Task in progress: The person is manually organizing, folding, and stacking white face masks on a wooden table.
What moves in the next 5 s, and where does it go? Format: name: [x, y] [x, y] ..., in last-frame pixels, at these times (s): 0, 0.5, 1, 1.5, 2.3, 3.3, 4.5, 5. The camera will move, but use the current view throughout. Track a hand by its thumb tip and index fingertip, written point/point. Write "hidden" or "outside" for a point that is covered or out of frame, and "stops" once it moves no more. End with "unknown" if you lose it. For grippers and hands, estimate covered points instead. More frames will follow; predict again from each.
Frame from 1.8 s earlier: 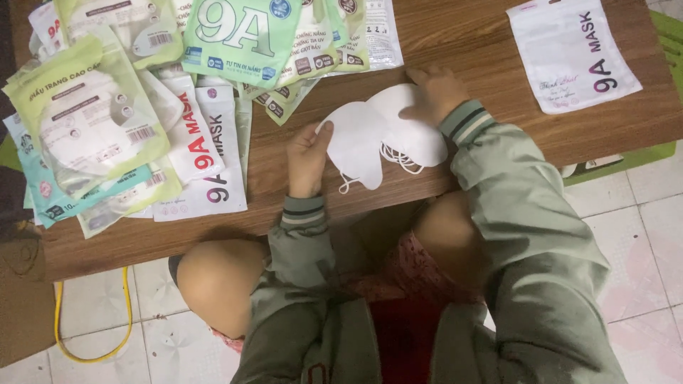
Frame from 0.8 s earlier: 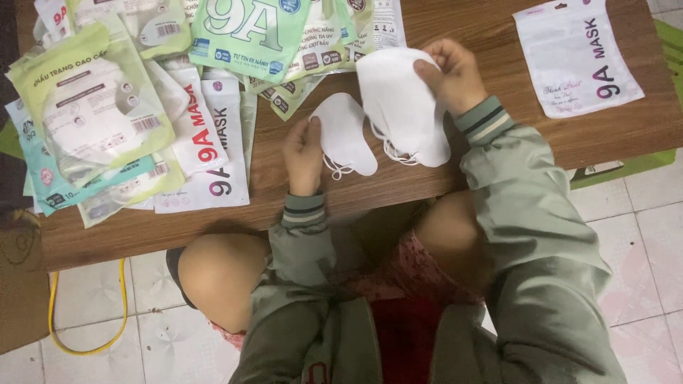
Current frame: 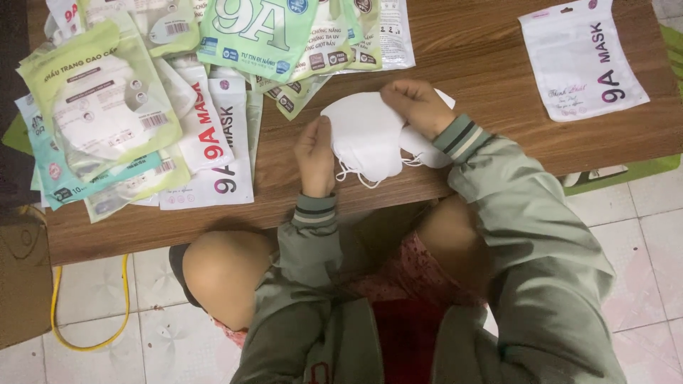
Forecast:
stack of white face masks: [350, 144] [338, 127] [344, 137] [353, 133] [354, 136] [355, 137] [356, 147] [354, 145]
white face mask: hidden [381, 100] [363, 124] hidden hidden hidden hidden hidden
white face mask: hidden hidden hidden hidden [413, 124] [414, 126] [382, 129] [387, 123]
left hand: [325, 119]/[331, 114] [300, 119]/[307, 116] [310, 121]/[316, 116] [322, 120]/[311, 101] [339, 128]/[344, 115] [341, 127]/[344, 117] [342, 114]/[351, 116] [313, 113]/[346, 115]
right hand: [381, 93]/[377, 103] [419, 61]/[409, 64] [386, 85]/[385, 96] [357, 106]/[363, 80] [401, 118]/[413, 69] [412, 101]/[414, 79] [374, 103]/[374, 99] [382, 100]/[382, 100]

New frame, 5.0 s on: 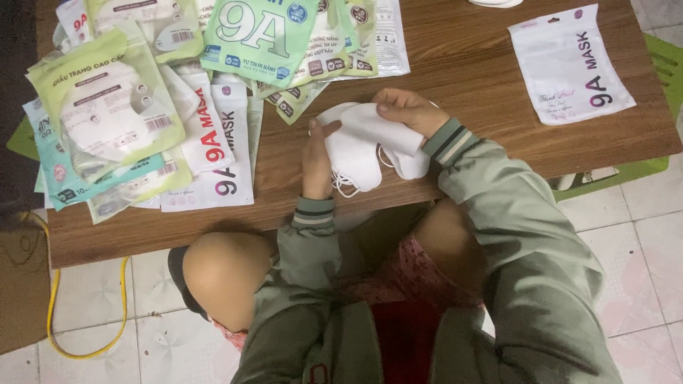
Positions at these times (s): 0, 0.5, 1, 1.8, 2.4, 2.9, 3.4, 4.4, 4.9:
white face mask: [382, 129] [419, 135] [356, 146] hidden hidden hidden hidden hidden hidden
white face mask: hidden [406, 156] [406, 156] [413, 148] [402, 134] [372, 162] hidden hidden hidden
left hand: [310, 118]/[343, 121] [312, 122]/[339, 123] [328, 126]/[341, 130] [330, 125]/[339, 129] [321, 122]/[328, 124] [345, 126]/[360, 140] [336, 127]/[347, 138] stops
right hand: [378, 107]/[377, 107] [400, 94]/[392, 89] [373, 116]/[374, 110] [395, 131]/[403, 106] [389, 106]/[397, 100] [358, 138]/[367, 132] [388, 118]/[391, 98] [411, 112]/[420, 94] [415, 107]/[432, 83]

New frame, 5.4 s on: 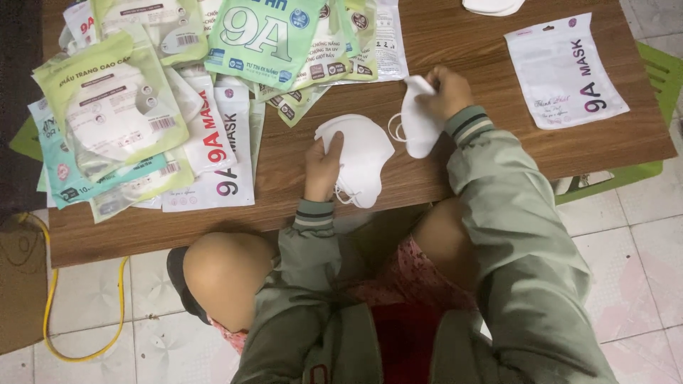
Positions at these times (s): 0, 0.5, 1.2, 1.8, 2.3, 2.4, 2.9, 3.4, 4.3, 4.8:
stack of white face masks: [357, 156] [353, 155] [369, 162] [369, 162] [372, 161] [370, 162] [375, 158] [379, 158] [369, 162] [329, 146]
white face mask: [420, 117] [416, 118] [404, 149] hidden hidden hidden hidden hidden hidden hidden
small pile of white face masks: [493, 6] [493, 6] [493, 6] [493, 6] [493, 6] [493, 6] outside outside [409, 97] [409, 93]
left hand: [340, 133]/[347, 137] [338, 133]/[345, 138] [357, 136]/[359, 141] [349, 148]/[354, 138] [355, 142]/[355, 136] [353, 143]/[353, 137] [356, 142]/[356, 136] [361, 144]/[360, 137] [352, 141]/[353, 136] [309, 127]/[311, 125]
right hand: [421, 98]/[428, 89] [403, 94]/[397, 93] [363, 118]/[364, 123] [386, 109]/[389, 102] [454, 43]/[478, 35] [472, 29]/[495, 25] outside outside [417, 67]/[389, 69] [433, 61]/[418, 57]

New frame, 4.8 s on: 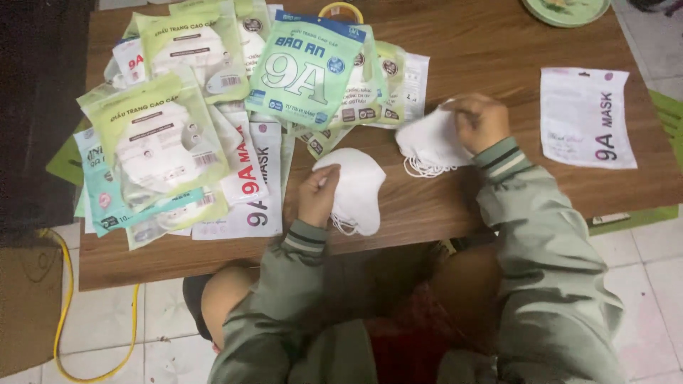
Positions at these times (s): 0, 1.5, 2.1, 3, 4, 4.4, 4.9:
stack of white face masks: [354, 187] [379, 200] [376, 198] [377, 200] [376, 201] [372, 208] [378, 212]
white face mask: hidden hidden hidden [433, 137] [439, 127] [410, 165] [389, 197]
left hand: [336, 169]/[336, 166] [356, 181]/[359, 182] [353, 179]/[358, 182] [357, 180]/[361, 184] [355, 180]/[359, 184] [352, 179]/[358, 183] [363, 177]/[368, 182]
right hand: [457, 111]/[442, 108] [451, 126]/[463, 105] [451, 125]/[456, 112] [446, 129]/[454, 111] [473, 95]/[476, 93] [417, 132]/[414, 127] [382, 166]/[380, 163]

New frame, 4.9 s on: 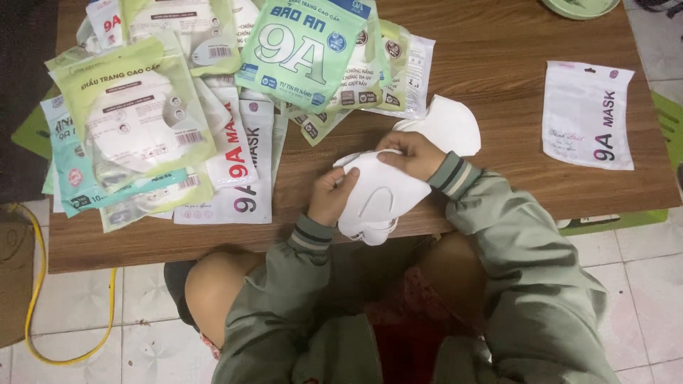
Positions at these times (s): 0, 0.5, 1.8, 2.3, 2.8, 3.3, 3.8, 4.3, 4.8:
stack of white face masks: [369, 205] [370, 201] [371, 193] [369, 202] [371, 191] [373, 195] [352, 184] [362, 179] [361, 168]
white face mask: hidden hidden [455, 112] [380, 185] [373, 188] hidden hidden hidden hidden
left hand: [357, 167]/[362, 172] [356, 167]/[361, 172] [352, 167]/[357, 171] [355, 166]/[359, 169] [360, 168]/[360, 169] [363, 176]/[334, 143] [327, 164]/[329, 158] [322, 153]/[325, 144] [327, 157]/[323, 149]
right hand: [377, 155]/[375, 152] [419, 117]/[418, 113] [479, 82]/[479, 84] [382, 147]/[379, 144] [368, 153]/[369, 140] [363, 156]/[363, 138] [385, 175]/[359, 140] [366, 183]/[358, 161] [354, 183]/[347, 152]

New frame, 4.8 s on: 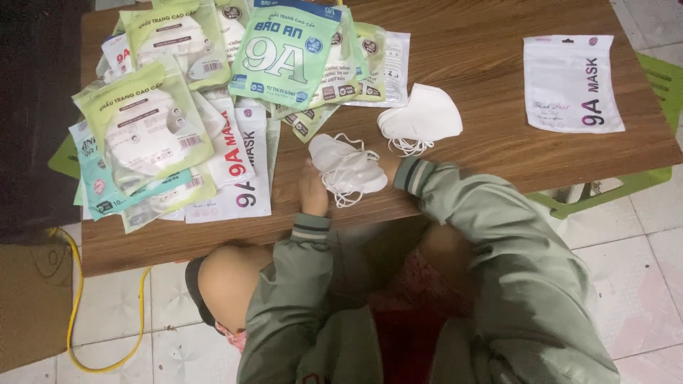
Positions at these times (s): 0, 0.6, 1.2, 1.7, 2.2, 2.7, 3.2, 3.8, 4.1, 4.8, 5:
stack of white face masks: [347, 167] [340, 162] [334, 149] [343, 152] [349, 156] [326, 157] [309, 159] [300, 180] [322, 193] [325, 155] [321, 158]
left hand: [313, 160]/[311, 153] [309, 167]/[315, 162] [305, 154]/[319, 153] [317, 160]/[324, 160] [328, 157]/[331, 164] [311, 169]/[306, 171] [290, 167]/[290, 164] [285, 170]/[289, 156] [309, 187]/[312, 170] [276, 134]/[287, 131] [292, 141]/[290, 145]
right hand: [340, 181]/[332, 154] [334, 187]/[335, 155] [329, 172]/[339, 148] [341, 173]/[353, 141] [346, 172]/[354, 150] [326, 172]/[336, 153] [314, 172]/[318, 152] [330, 179]/[310, 152] [343, 165]/[341, 136] [342, 150]/[346, 136] [338, 154]/[344, 139]

